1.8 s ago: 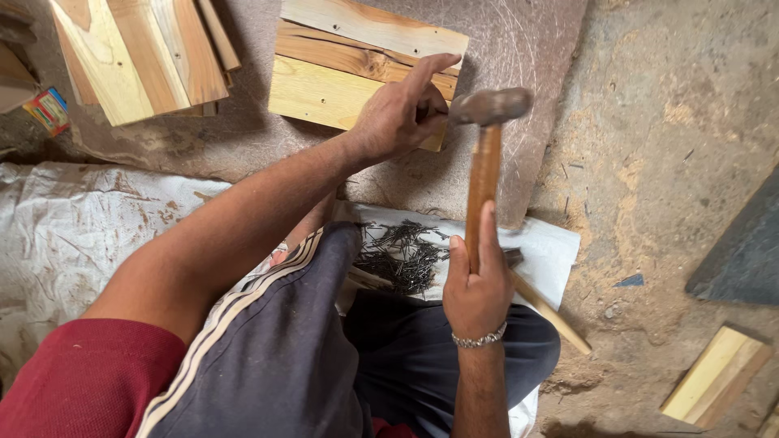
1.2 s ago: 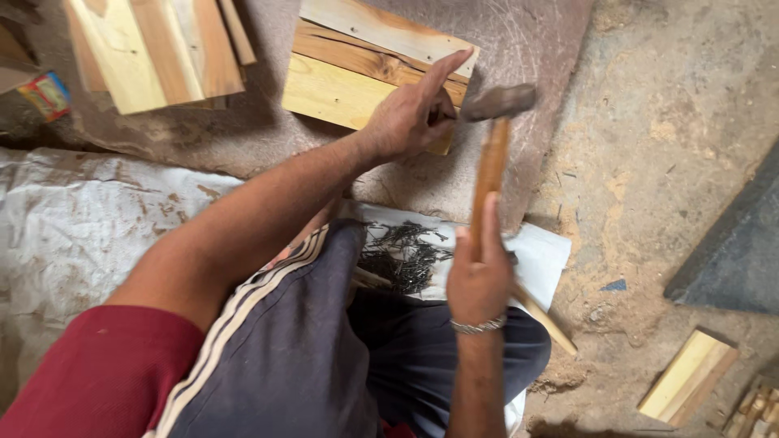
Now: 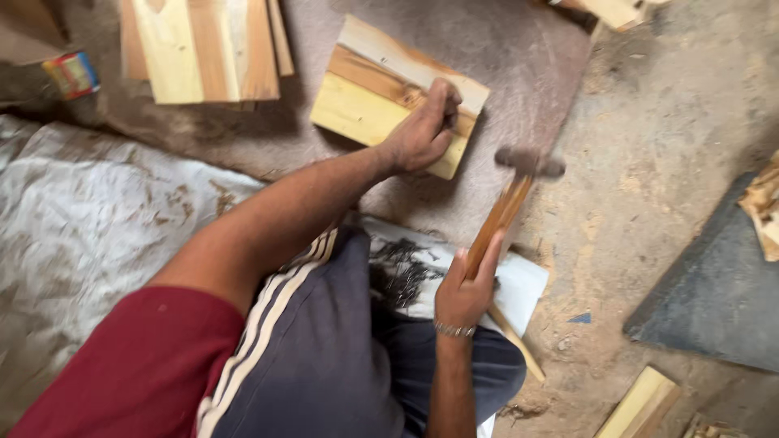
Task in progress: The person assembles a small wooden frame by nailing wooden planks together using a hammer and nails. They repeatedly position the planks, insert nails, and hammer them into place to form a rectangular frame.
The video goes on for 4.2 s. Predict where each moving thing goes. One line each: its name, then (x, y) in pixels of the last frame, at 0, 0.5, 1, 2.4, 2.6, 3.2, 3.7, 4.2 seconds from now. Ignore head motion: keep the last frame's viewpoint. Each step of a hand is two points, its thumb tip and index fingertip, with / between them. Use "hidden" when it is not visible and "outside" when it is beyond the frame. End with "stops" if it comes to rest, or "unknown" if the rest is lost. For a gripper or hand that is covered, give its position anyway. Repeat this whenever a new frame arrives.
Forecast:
large hammer with brown wooden handle: (506, 209) (473, 240) (471, 236) (451, 230) (422, 264) (422, 264) (453, 235) (515, 336)
wooden box with striped plank faces: (398, 95) (401, 100) (424, 119) (422, 116) (421, 119) (436, 106) (446, 131) (440, 131)
left hand: (443, 129)/(454, 101) (354, 23)/(347, 9) (362, 50)/(359, 33) (383, 94)/(377, 67) (390, 95)/(388, 48) (380, 127)/(381, 104) (397, 150)/(384, 118) (395, 150)/(385, 116)
right hand: (468, 252)/(506, 238) (448, 266)/(481, 248) (448, 261)/(480, 244) (449, 244)/(492, 228) (430, 198)/(480, 161) (455, 195)/(504, 168) (456, 260)/(452, 248) (481, 320)/(494, 309)

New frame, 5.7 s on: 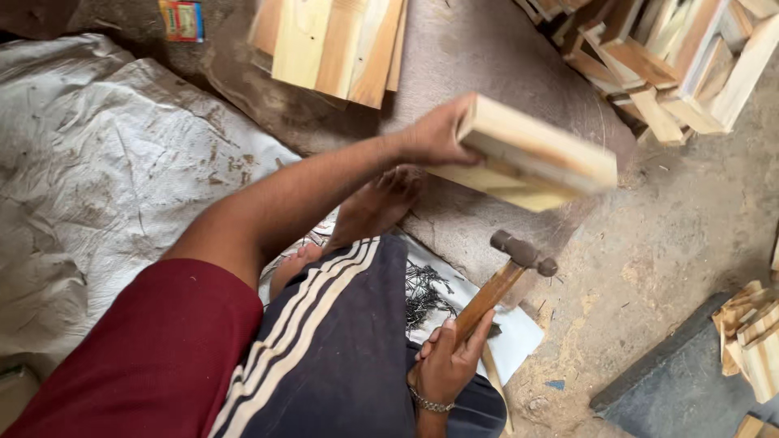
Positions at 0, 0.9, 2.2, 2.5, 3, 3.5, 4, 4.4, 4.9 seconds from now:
large hammer with brown wooden handle: (492, 292) (491, 297) (488, 292) (488, 294) (657, 337) (513, 301) (485, 290) (478, 289) (475, 290)
wooden box with striped plank faces: (526, 152) (534, 157) (474, 150) (484, 148) (483, 147) (492, 139) (471, 129) (464, 131) (464, 131)
left hand: (475, 160)/(488, 115) (506, 153)/(509, 137) (495, 187)/(523, 136) (497, 183)/(512, 155) (498, 181)/(508, 160) (508, 177)/(516, 148) (504, 143)/(504, 102) (398, 303)/(407, 290) (398, 248)/(407, 210)
right hand: (449, 323)/(490, 308) (460, 314)/(484, 299) (463, 309)/(486, 297) (460, 311)/(486, 299) (563, 344)/(606, 350) (478, 321)/(513, 311) (462, 309)/(487, 296) stops

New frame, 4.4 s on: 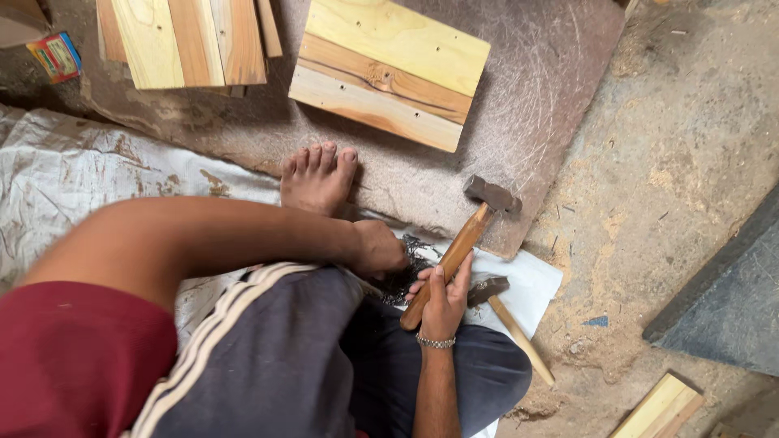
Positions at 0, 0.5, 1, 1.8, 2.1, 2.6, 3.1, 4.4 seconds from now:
large hammer with brown wooden handle: (460, 247) (457, 249) (450, 261) (461, 244) (464, 250) (488, 214) (503, 140) (507, 191)
left hand: (380, 282)/(390, 266) (368, 225)/(368, 180) (343, 185)/(348, 157) (470, 70)/(472, 70) (467, 72)/(471, 72) (468, 82)/(481, 63) (465, 86)/(482, 4) (452, 53)/(464, 8)
right hand: (439, 269)/(472, 249) (444, 268)/(473, 253) (475, 78)/(476, 79) (439, 270)/(473, 263) (455, 279)/(441, 258) (457, 262)/(474, 236) (468, 213)/(509, 190) (467, 237)/(471, 244)

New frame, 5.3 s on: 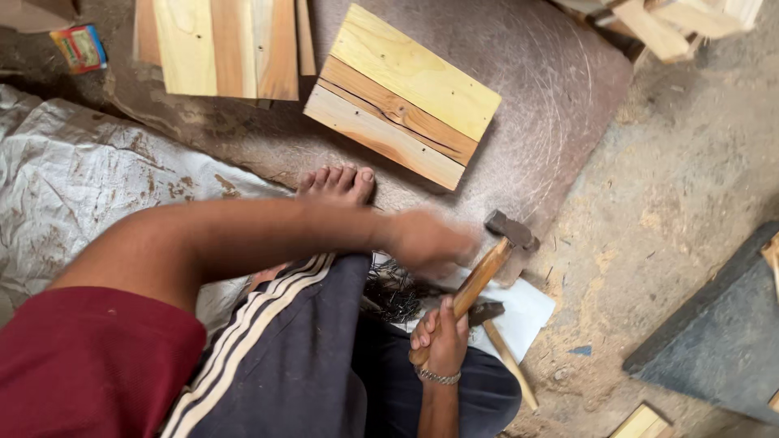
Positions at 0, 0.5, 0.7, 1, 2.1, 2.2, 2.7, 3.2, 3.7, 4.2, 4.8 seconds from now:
large hammer with brown wooden handle: (477, 281) (474, 275) (473, 275) (475, 271) (481, 259) (477, 266) (501, 243) (525, 210) (501, 217) (475, 216) (459, 275)
left hand: (446, 270)/(463, 257) (392, 294)/(393, 290) (422, 273)/(422, 272) (450, 183)/(454, 183) (470, 145)/(476, 141) (469, 143)/(476, 140) (464, 151)/(488, 121) (466, 151)/(492, 85) (463, 120)/(477, 89) (461, 122)/(472, 90) (391, 299)/(400, 282)
right hand: (449, 299)/(442, 302) (447, 288)/(438, 298) (446, 285)/(438, 297) (447, 283)/(439, 291) (462, 257)/(487, 251) (444, 282)/(471, 280) (464, 284)/(482, 263) (483, 265)/(518, 247) (471, 267)/(495, 250) (440, 253)/(456, 251) (431, 286)/(427, 287)

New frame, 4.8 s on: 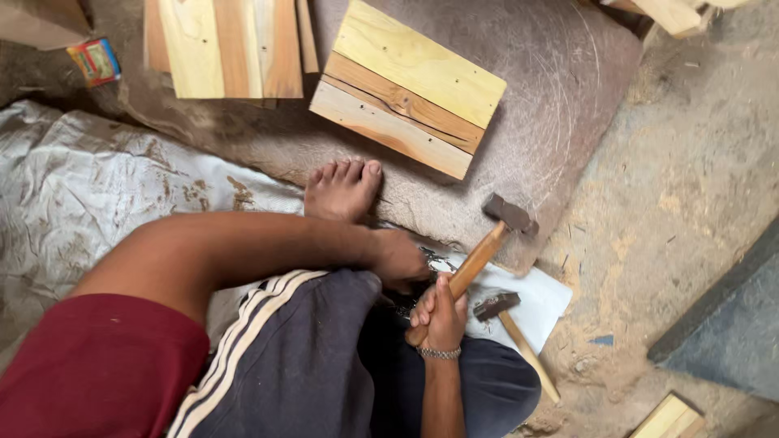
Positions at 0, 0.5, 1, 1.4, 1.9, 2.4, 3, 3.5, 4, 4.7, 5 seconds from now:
large hammer with brown wooden handle: (471, 265) (474, 261) (474, 258) (478, 254) (480, 251) (497, 246) (564, 244) (668, 259) (503, 225) (476, 269) (467, 268)
wooden box with striped plank faces: (407, 89) (407, 89) (407, 89) (407, 89) (401, 96) (409, 96) (409, 94) (407, 89) (406, 90) (404, 90) (409, 112)
left hand: (404, 293)/(413, 276) (402, 279)/(404, 276) (444, 193)/(470, 188) (471, 158)/(468, 156) (462, 156)/(467, 151) (464, 161)/(481, 150) (456, 156)/(490, 96) (448, 140)/(478, 101) (456, 129)/(469, 106) (470, 111)/(484, 72) (427, 132)/(441, 62)
right hand: (444, 278)/(440, 279) (444, 273)/(438, 273) (442, 272)/(439, 270) (444, 271)/(440, 268) (445, 270)/(441, 270) (461, 279)/(467, 274) (503, 297)/(538, 277) (555, 304)/(584, 281) (465, 266)/(479, 263) (449, 285)/(445, 280) (444, 273)/(438, 275)

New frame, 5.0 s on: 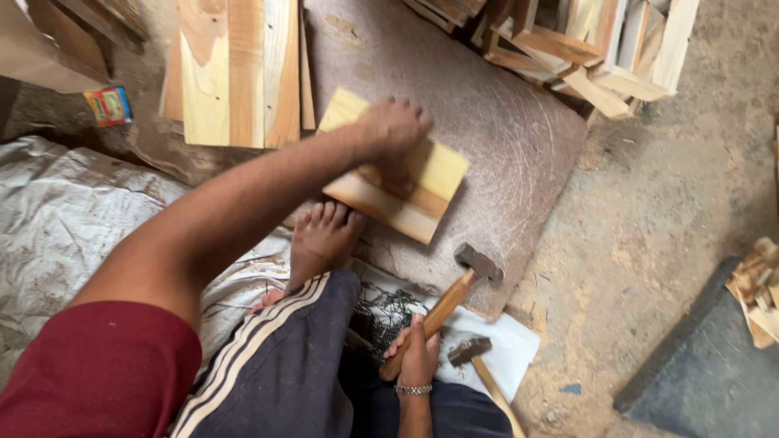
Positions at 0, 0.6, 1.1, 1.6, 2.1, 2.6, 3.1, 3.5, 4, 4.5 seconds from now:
wooden box with striped plank faces: (392, 167) (414, 225) (544, 100) outside outside hidden hidden hidden hidden hidden
open rectangular wooden frame: (570, 27) (570, 27) (570, 27) (570, 27) outside outside (471, 194) (432, 182) (455, 169) (422, 165)
left hand: (408, 184)/(421, 127) (408, 258)/(426, 255) (391, 221)/(399, 169) (355, 279)/(354, 241) (366, 274)/(362, 216) (376, 271)/(361, 218) (368, 272)/(357, 212) (372, 273)/(357, 275) (371, 271)/(362, 259) (383, 284)/(386, 247)
right hand: (420, 315)/(414, 318) (412, 334)/(469, 318) (498, 230)/(514, 209) outside (579, 38)/(605, 11) (518, 91)/(525, 77) (557, 224)/(551, 207) (499, 212)/(493, 202) (519, 177)/(538, 156) (360, 181)/(365, 154)

